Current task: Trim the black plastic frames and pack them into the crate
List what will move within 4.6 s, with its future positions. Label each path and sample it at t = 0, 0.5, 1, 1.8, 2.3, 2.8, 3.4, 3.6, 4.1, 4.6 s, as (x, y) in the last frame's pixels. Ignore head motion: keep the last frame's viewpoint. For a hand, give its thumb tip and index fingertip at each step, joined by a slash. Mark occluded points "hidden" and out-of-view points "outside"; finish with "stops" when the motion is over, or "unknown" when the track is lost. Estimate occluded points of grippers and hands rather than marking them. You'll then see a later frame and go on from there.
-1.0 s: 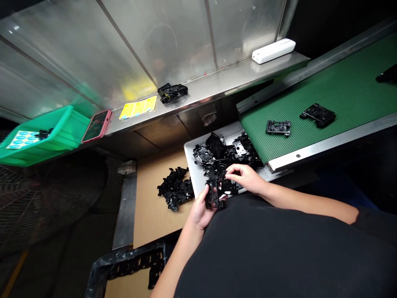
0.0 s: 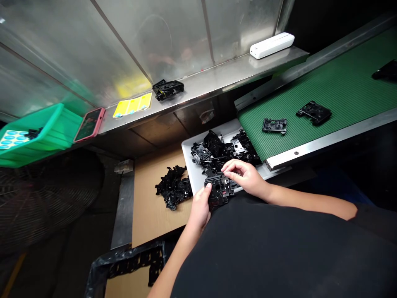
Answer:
black plastic frame: (218, 190) (213, 191) (213, 191) (211, 190) (213, 189) (174, 175) (183, 190) stops
black plastic frame: hidden hidden hidden hidden hidden (215, 170) (215, 170) (215, 170) (216, 179) (213, 181)
small metal trimming blade: (223, 172) (229, 164) (228, 165) (229, 164) (226, 168) (226, 166) (227, 166) (229, 166) (228, 167) (231, 165)
left hand: (213, 183)/(217, 185) (207, 185)/(212, 184) (205, 185)/(210, 183) (205, 184)/(211, 184) (208, 183)/(211, 183) (173, 176)/(174, 178) (215, 171)/(209, 165) (216, 170)/(209, 164) (219, 178)/(215, 174) (212, 172)/(212, 170)
right hand: (225, 173)/(227, 176) (232, 164)/(234, 167) (231, 166)/(234, 168) (232, 165)/(233, 168) (227, 168)/(230, 171) (227, 166)/(230, 169) (230, 165)/(232, 168) (231, 166)/(233, 168) (230, 167)/(231, 169) (233, 165)/(235, 167)

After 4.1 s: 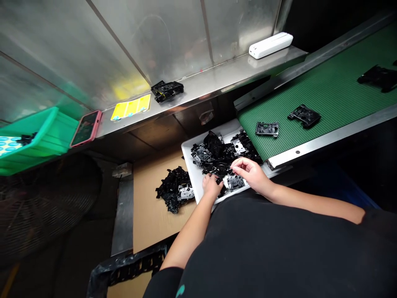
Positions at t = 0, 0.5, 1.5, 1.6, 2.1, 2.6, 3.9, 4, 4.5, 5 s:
black plastic frame: (217, 180) (216, 182) (220, 199) (221, 200) (219, 201) (219, 202) (192, 185) (180, 176) hidden hidden
small metal trimming blade: (231, 168) (234, 166) (224, 191) (221, 197) (219, 203) (218, 203) (220, 190) (222, 188) (227, 180) (234, 171)
left hand: (221, 179)/(216, 175) (213, 173)/(213, 171) (207, 179)/(217, 179) (208, 179)/(218, 180) (206, 180)/(219, 181) (207, 180)/(219, 182) (189, 172)/(190, 170) (184, 171)/(181, 169) (210, 161)/(206, 147) (201, 154)/(198, 145)
right hand: (232, 168)/(234, 169) (236, 165)/(237, 167) (224, 196)/(224, 196) (222, 199)/(222, 200) (219, 205)/(219, 207) (218, 206)/(219, 206) (221, 192)/(222, 193) (223, 189)/(224, 191) (228, 181)/(228, 183) (235, 170)/(235, 173)

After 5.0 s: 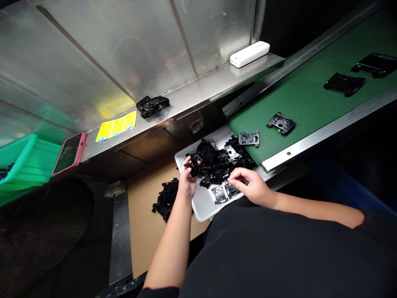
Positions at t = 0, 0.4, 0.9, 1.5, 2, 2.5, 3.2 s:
black plastic frame: (195, 166) (214, 196) (221, 201) (204, 197) hidden hidden hidden
black plastic frame: hidden hidden hidden hidden (195, 164) (198, 166) (218, 199)
small metal trimming blade: (229, 181) (223, 189) (221, 191) (225, 183) (231, 176) (232, 174) (224, 185)
left hand: (195, 165)/(192, 156) (195, 186)/(212, 184) (203, 187)/(220, 187) (191, 186)/(202, 179) (186, 176)/(179, 168) (205, 172)/(199, 159) (206, 186)/(220, 180)
right hand: (230, 181)/(230, 183) (226, 190)/(225, 192) (223, 191)/(223, 195) (228, 182)/(228, 185) (233, 177)/(233, 179) (233, 177)/(233, 178) (226, 185)/(227, 189)

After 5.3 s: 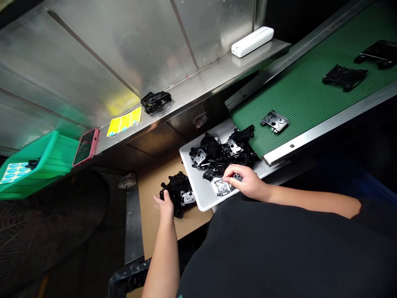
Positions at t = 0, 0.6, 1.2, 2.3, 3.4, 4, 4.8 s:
black plastic frame: (198, 156) (197, 153) (206, 180) (165, 191) hidden hidden hidden
black plastic frame: hidden hidden hidden (197, 159) (192, 155) (202, 202) (176, 192)
small metal trimming blade: (223, 179) (229, 178) (226, 174) (230, 173) (230, 173) (222, 179) (227, 178)
right hand: (224, 179)/(226, 183) (230, 178)/(231, 181) (227, 174)/(228, 177) (231, 174)/(232, 176) (232, 172)/(233, 175) (223, 179)/(226, 183) (228, 178)/(231, 182)

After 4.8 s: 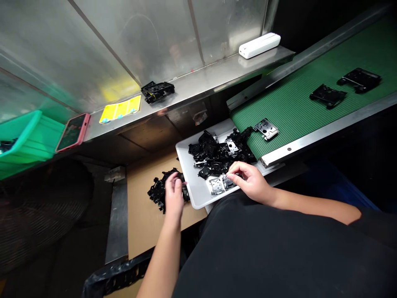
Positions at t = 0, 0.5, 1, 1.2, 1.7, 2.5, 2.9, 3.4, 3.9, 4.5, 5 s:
black plastic frame: hidden (199, 160) (197, 163) (193, 164) (213, 190) (216, 196) (210, 196) (167, 201) (167, 201) hidden hidden
black plastic frame: hidden hidden hidden hidden (205, 170) (205, 170) (205, 170) (205, 170) (205, 170) (206, 169) (209, 200)
small metal trimming blade: (227, 175) (229, 172) (232, 170) (229, 171) (225, 172) (222, 178) (223, 179) (219, 180) (223, 176) (231, 175) (220, 178)
left hand: (178, 178)/(177, 173) (188, 167)/(185, 161) (198, 160)/(197, 159) (197, 166)/(193, 162) (209, 179)/(212, 173) (203, 177)/(216, 176) (197, 183)/(208, 180) (160, 203)/(165, 201) (191, 188)/(189, 186) (212, 167)/(207, 162) (192, 179)/(217, 181)
right hand: (228, 175)/(230, 179) (231, 172)/(232, 176) (233, 170)/(234, 174) (231, 170)/(232, 174) (226, 174)/(227, 177) (224, 179)/(227, 184) (224, 179)/(226, 183) (220, 181)/(222, 184) (224, 177)/(226, 180) (232, 175)/(233, 179) (222, 178)/(224, 182)

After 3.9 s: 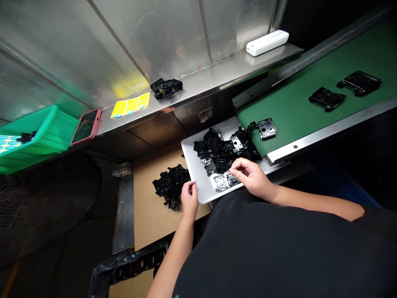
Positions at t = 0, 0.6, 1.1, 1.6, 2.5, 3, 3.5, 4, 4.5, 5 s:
black plastic frame: (210, 168) (211, 165) (216, 193) (196, 187) (168, 180) stops
black plastic frame: hidden hidden hidden hidden hidden (203, 154) (201, 153) (218, 178) (223, 185) (161, 164)
small metal trimming blade: (230, 171) (237, 170) (226, 172) (220, 194) (233, 173) (239, 167) (243, 165) (237, 167) (229, 187) (236, 173)
left hand: (196, 184)/(194, 181) (217, 164)/(211, 159) (198, 174)/(222, 176) unknown
right hand: (231, 171)/(232, 174) (238, 170)/(239, 173) (229, 172)/(230, 176) (222, 195)/(224, 197) (234, 174)/(236, 177) (239, 168)/(240, 171) (245, 165)/(245, 169) (238, 168)/(239, 171) (231, 188)/(232, 189) (238, 174)/(238, 177)

